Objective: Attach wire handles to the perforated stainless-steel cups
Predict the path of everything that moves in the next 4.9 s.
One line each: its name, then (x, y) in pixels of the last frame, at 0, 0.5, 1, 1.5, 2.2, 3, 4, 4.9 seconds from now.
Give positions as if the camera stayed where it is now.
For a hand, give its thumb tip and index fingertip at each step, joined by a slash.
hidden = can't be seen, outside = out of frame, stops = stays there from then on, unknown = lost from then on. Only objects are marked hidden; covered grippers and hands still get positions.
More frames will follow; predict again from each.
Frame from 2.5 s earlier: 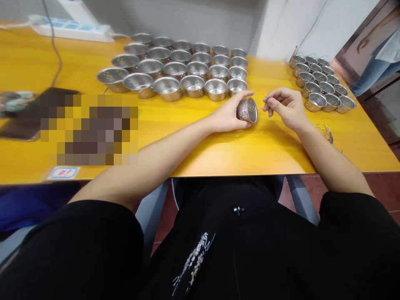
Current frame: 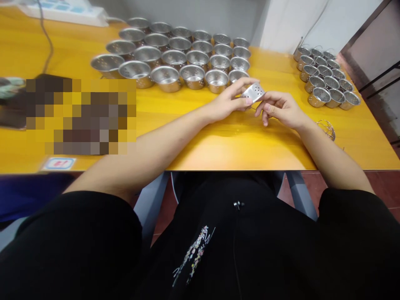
perforated stainless-steel cup: (253, 93) (251, 99) (251, 97) (252, 96) (250, 90) (252, 91) (247, 79) (250, 91)
left hand: (250, 104)/(257, 85) (254, 125)/(261, 87) (253, 118)/(257, 84) (255, 123)/(256, 85) (257, 117)/(254, 77) (262, 115)/(260, 77) (258, 104)/(253, 48) (252, 113)/(253, 79)
right hand: (262, 110)/(255, 105) (257, 114)/(251, 118) (262, 100)/(256, 105) (262, 99)/(261, 98) (255, 101)/(262, 102) (257, 101)/(253, 94) (258, 94)/(267, 95) (264, 92)/(267, 93)

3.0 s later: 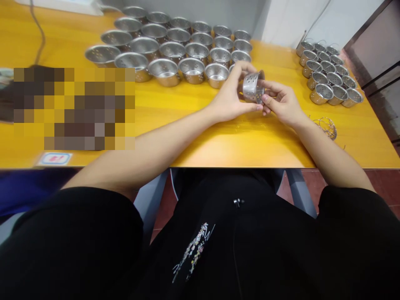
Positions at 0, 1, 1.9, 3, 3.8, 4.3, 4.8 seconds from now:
perforated stainless-steel cup: (253, 87) (248, 73) (251, 87) (253, 87) (253, 87) (254, 90) (255, 91)
curved wire handle: hidden (264, 94) (268, 89) (266, 91) (272, 89) (271, 89) (268, 90)
left hand: (263, 111)/(261, 72) (260, 100)/(255, 41) (253, 109)/(255, 73) (256, 112)/(256, 76) (253, 111)/(256, 75) (259, 116)/(259, 78) (260, 117)/(259, 79)
right hand: (259, 96)/(254, 89) (259, 90)/(268, 91) (266, 87)/(268, 88) (260, 92)/(265, 95) (270, 84)/(270, 87) (268, 79)/(273, 88) (262, 83)/(269, 88)

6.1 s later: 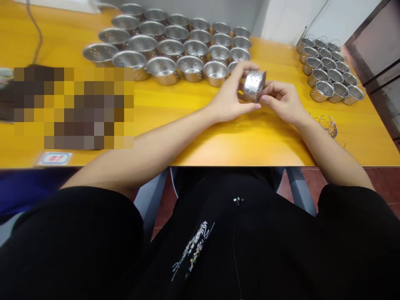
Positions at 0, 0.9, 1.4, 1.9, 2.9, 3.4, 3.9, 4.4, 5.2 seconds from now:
perforated stainless-steel cup: (254, 85) (256, 87) (254, 82) (249, 75) (250, 77) (252, 75) (255, 74) (255, 77) (258, 82)
curved wire handle: hidden hidden (265, 94) (265, 90) (261, 92) (267, 85) (267, 82) (265, 85) hidden
left hand: (257, 112)/(258, 72) (261, 112)/(260, 73) (261, 105)/(256, 72) (255, 96)/(252, 61) (257, 99)/(254, 63) (257, 95)/(253, 54) (257, 100)/(261, 51) (257, 100)/(260, 62) (252, 104)/(267, 71)
right hand: (254, 100)/(261, 101) (263, 94)/(260, 99) (263, 91)/(257, 80) (265, 86)/(263, 78) (254, 98)/(259, 103) (263, 81)/(264, 93) (262, 77)/(265, 87) (255, 79)/(257, 91) (256, 83)/(256, 96)

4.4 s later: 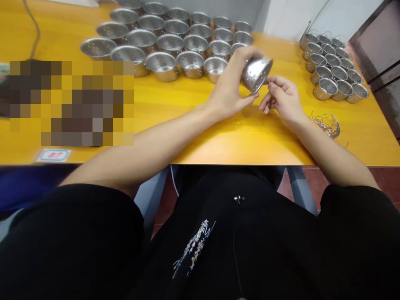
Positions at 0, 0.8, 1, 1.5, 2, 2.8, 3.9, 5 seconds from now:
perforated stainless-steel cup: (257, 74) (260, 79) (260, 82) (261, 87) (251, 80) (237, 69) (251, 93) (252, 97)
curved wire handle: (266, 83) hidden hidden hidden (264, 90) (277, 76) (273, 86) (264, 100)
left hand: (259, 98)/(262, 57) (253, 101)/(269, 67) (253, 102)/(269, 72) (252, 102)/(273, 77) (249, 101)/(261, 55) (249, 82)/(241, 65) (254, 113)/(255, 80) (255, 121)/(260, 86)
right hand: (257, 76)/(259, 88) (257, 80)/(258, 93) (257, 86)/(257, 95) (256, 90)/(258, 99) (253, 94)/(261, 100) (266, 68)/(269, 88) (277, 62)/(272, 95) (263, 88)/(272, 109)

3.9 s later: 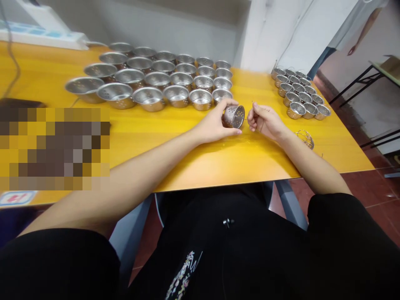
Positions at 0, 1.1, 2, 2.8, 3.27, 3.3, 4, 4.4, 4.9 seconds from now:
curved wire handle: (252, 111) (245, 123) hidden hidden hidden hidden hidden hidden hidden
right hand: (252, 94)/(252, 118) (242, 114)/(254, 130) (243, 119)/(240, 126) (236, 130)/(243, 139) (233, 136)/(243, 142) (233, 136)/(241, 142) (233, 137)/(236, 142) (233, 136)/(235, 142) (228, 137)/(230, 142)

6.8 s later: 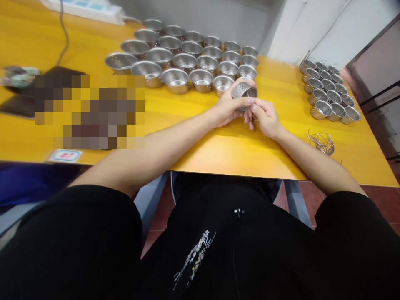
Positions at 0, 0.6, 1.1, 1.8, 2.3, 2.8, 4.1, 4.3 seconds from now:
left hand: (258, 101)/(252, 85) (258, 99)/(250, 86) (258, 104)/(251, 88) (257, 104)/(252, 89) (259, 106)/(253, 92) (260, 105)/(253, 92) (260, 116)/(255, 86) (262, 104)/(251, 79)
right hand: (249, 101)/(252, 115) (248, 102)/(251, 119) (248, 105)/(250, 122) (249, 102)/(252, 119) (249, 103)/(253, 120) (249, 104)/(252, 121) (263, 88)/(259, 92) (261, 93)/(256, 93)

